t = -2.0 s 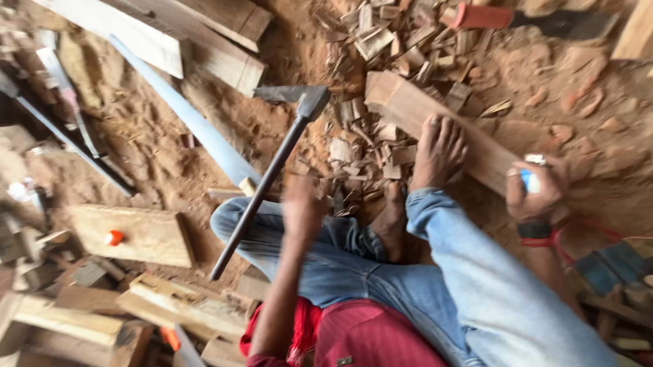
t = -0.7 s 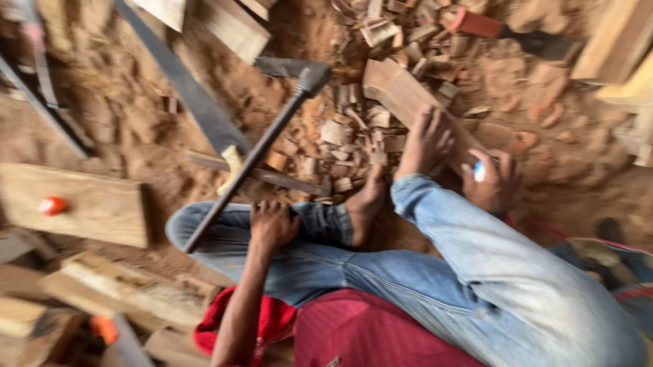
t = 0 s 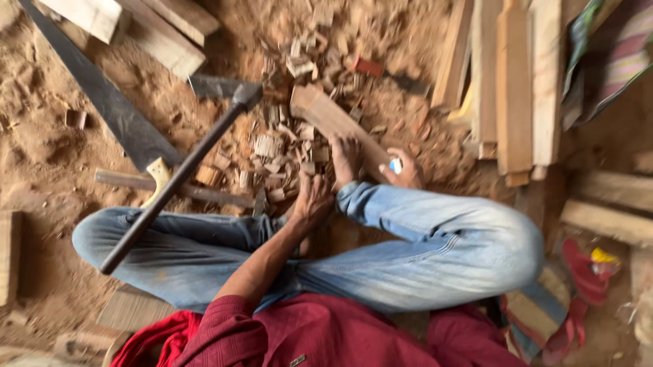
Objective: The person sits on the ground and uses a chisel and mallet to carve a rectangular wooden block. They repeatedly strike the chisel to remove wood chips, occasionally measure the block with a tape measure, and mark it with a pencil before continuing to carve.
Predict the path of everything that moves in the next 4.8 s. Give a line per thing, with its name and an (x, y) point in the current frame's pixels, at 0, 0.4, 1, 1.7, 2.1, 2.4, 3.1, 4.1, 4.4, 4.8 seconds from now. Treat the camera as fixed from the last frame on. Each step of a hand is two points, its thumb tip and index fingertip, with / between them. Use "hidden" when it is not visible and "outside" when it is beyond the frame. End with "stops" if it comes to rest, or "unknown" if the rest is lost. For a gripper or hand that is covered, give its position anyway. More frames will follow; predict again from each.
white and blue tape measure: (396, 165) (400, 150) (401, 84) (381, 100) (371, 108) (364, 114) (298, 86) (332, 73) (334, 67) (337, 61)
blue marking pencil: hidden hidden hidden hidden hidden (333, 208) (275, 93) (260, 86) (282, 102) (289, 108)
left hand: (330, 202)/(328, 192) (335, 196)/(330, 180) (330, 177)/(327, 170) (328, 192)/(326, 174) (323, 206)/(323, 200) (329, 206)/(331, 204) (290, 86)/(295, 90) (266, 68)/(280, 84) (297, 75)/(294, 84) (301, 85)/(304, 83)
right hand: (381, 167)/(389, 149) (387, 156)/(386, 136) (398, 98)/(386, 75) (364, 116)/(358, 101) (366, 127)/(360, 110) (363, 128)/(357, 109) (297, 109)/(266, 70) (314, 55)/(316, 67) (323, 43)/(329, 58) (316, 57)/(322, 70)

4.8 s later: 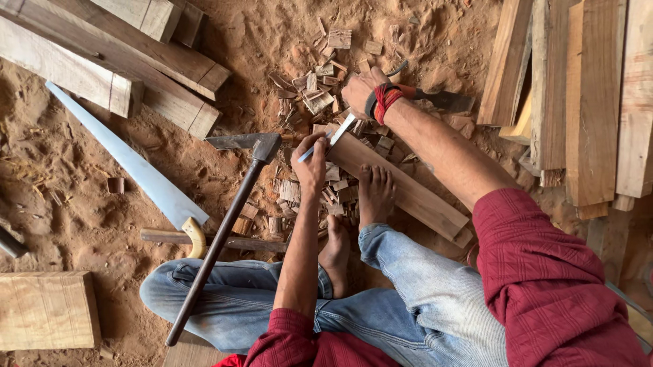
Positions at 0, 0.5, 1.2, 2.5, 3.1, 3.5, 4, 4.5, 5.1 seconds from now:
white and blue tape measure: (356, 110) (355, 111) (356, 112) (366, 119) (414, 142) (445, 157) stops
blue marking pencil: (310, 151) (310, 151) (312, 152) (278, 187) (295, 195) stops
hand saw with pale handle: (143, 173) (143, 173) (143, 173) (143, 173) (142, 173) (139, 166) (43, 182) (321, 163) (330, 151)
left hand: (320, 125)/(324, 119) (328, 127)/(327, 123) (329, 127)/(327, 124) (293, 162)/(301, 175) (211, 211)/(181, 200) (205, 215)/(164, 198) (135, 230)/(115, 229) (313, 203)/(306, 180) (330, 182)/(324, 153)
right hand: (333, 95)/(342, 107) (346, 87)/(346, 102) (335, 116)/(342, 120) (365, 129)/(357, 111) (404, 155)/(401, 125) (343, 154)/(349, 121) (356, 159)/(355, 126) (339, 156)/(328, 124) (351, 160)/(335, 143)

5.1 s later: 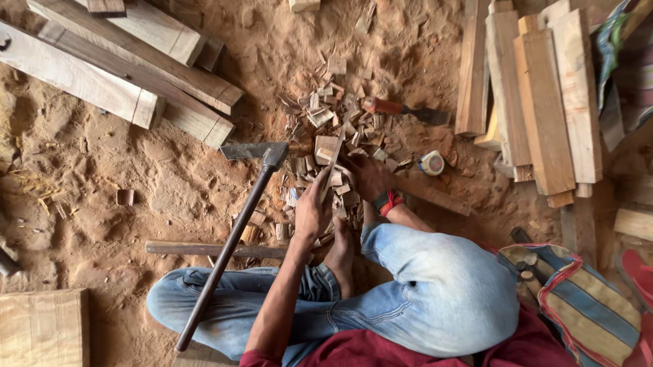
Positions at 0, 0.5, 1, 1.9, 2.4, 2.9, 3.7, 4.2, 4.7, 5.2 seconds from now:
hand saw with pale handle: (335, 156) (322, 189) (346, 127) (320, 197) (325, 186) (332, 163) (320, 201) (337, 142) (347, 114) (337, 146)
left hand: (335, 185)/(329, 158) (318, 227)/(313, 202) (335, 190)/(329, 158) (310, 268)/(304, 239) (315, 248)/(309, 217) (329, 208)/(321, 176) (308, 277)/(305, 248) (330, 207)/(321, 177) (334, 184)/(330, 153) (328, 217)/(320, 185)
right hand: (350, 170)/(336, 154) (356, 171)/(337, 158) (355, 173)/(345, 159) (347, 166)/(353, 152) (349, 169)/(355, 154) (351, 168)/(355, 155) (354, 169)/(359, 154) stops

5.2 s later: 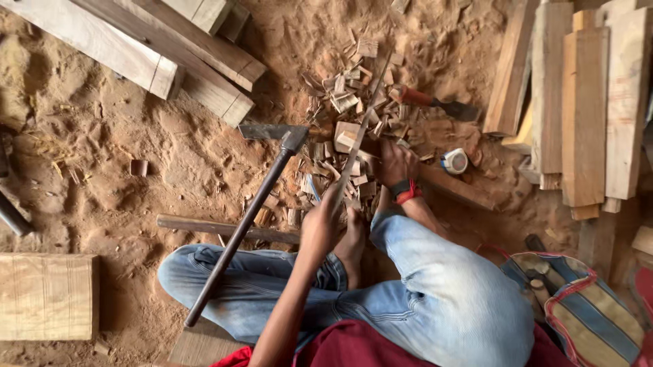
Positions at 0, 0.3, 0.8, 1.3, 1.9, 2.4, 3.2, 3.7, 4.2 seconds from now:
hand saw with pale handle: (360, 138) (347, 168) (367, 116) (373, 105) (354, 153) (344, 182) (346, 187) (348, 170) (339, 189)
left hand: (342, 208)/(337, 175) (331, 234)/(325, 202) (347, 199)/(344, 162) (350, 179)/(346, 147) (337, 233)/(335, 204) (322, 251)/(324, 222) (334, 252)/(333, 223) (344, 233)/(338, 203) (331, 244)/(327, 213)
right hand: (372, 157)/(381, 140) (371, 156)/(380, 139) (373, 158)/(382, 139) (373, 158)/(383, 141) (372, 155)/(383, 138) (371, 158)/(382, 141) (377, 154)/(385, 134) (377, 144)/(385, 127) (375, 145)/(384, 123)

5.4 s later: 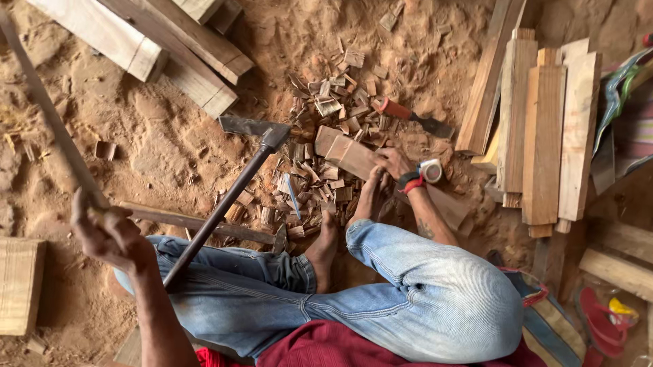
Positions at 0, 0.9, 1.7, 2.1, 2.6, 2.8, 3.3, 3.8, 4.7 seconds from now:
hand saw with pale handle: (56, 133) (73, 121) (102, 120) stops
chisel with orange-red handle: (413, 117) (413, 117) (420, 93) (374, 102) (371, 115) (359, 117) (351, 124) (347, 128) (344, 130)
long-handled steel adze hammer: (231, 196) (231, 196) (239, 193) (237, 196) (238, 197) (242, 189) (279, 100) (307, 130) (314, 119)
left hand: (104, 212)/(87, 191) (124, 190)/(104, 173) (245, 212)/(236, 206) (245, 212)/(236, 207) (249, 211)/(241, 204) (261, 196)/(259, 190) (279, 183)/(264, 157) (295, 152)/(285, 146) (309, 147)/(303, 131)
right hand: (366, 149)/(372, 150) (388, 136)/(394, 131) (413, 84)/(426, 72) (370, 92)/(375, 96) (361, 106)/(361, 112) (339, 112)/(346, 117) (328, 122)/(336, 124) (318, 126)/(326, 120) (318, 131)/(320, 119)

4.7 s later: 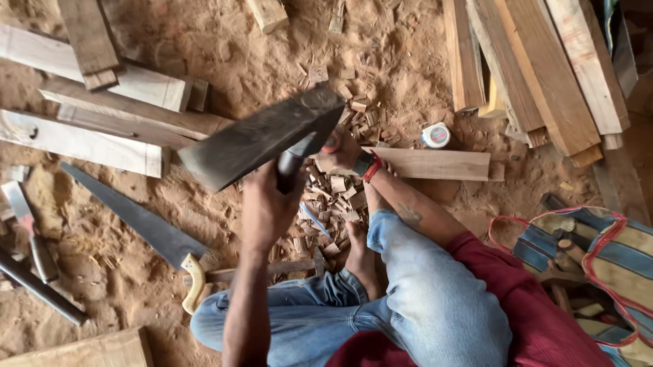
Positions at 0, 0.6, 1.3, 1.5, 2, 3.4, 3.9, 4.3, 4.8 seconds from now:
chisel with orange-red handle: (331, 142) (340, 104) (332, 118) (331, 120) (334, 122) (336, 136) (359, 138) (376, 139) (394, 140)
long-handled steel adze hammer: (281, 158) (283, 191) (201, 239) (199, 257) (201, 256) (189, 236) (286, 166) (291, 170) (211, 240)
left hand: (298, 176)/(287, 164) (305, 199)/(302, 193) (258, 201)/(252, 212) (246, 216)/(238, 219) (245, 213)/(236, 218) (277, 192)/(267, 194) (312, 177)/(299, 169) (306, 181)/(293, 183) (272, 207)/(263, 209)
right hand: (310, 152)/(307, 141) (320, 107)/(324, 108) (310, 118)/(323, 122) (311, 118)/(322, 124) (316, 122)/(326, 125) (316, 138)/(322, 137) (312, 154)/(305, 128) (340, 110)/(320, 116) (352, 142)/(356, 138)

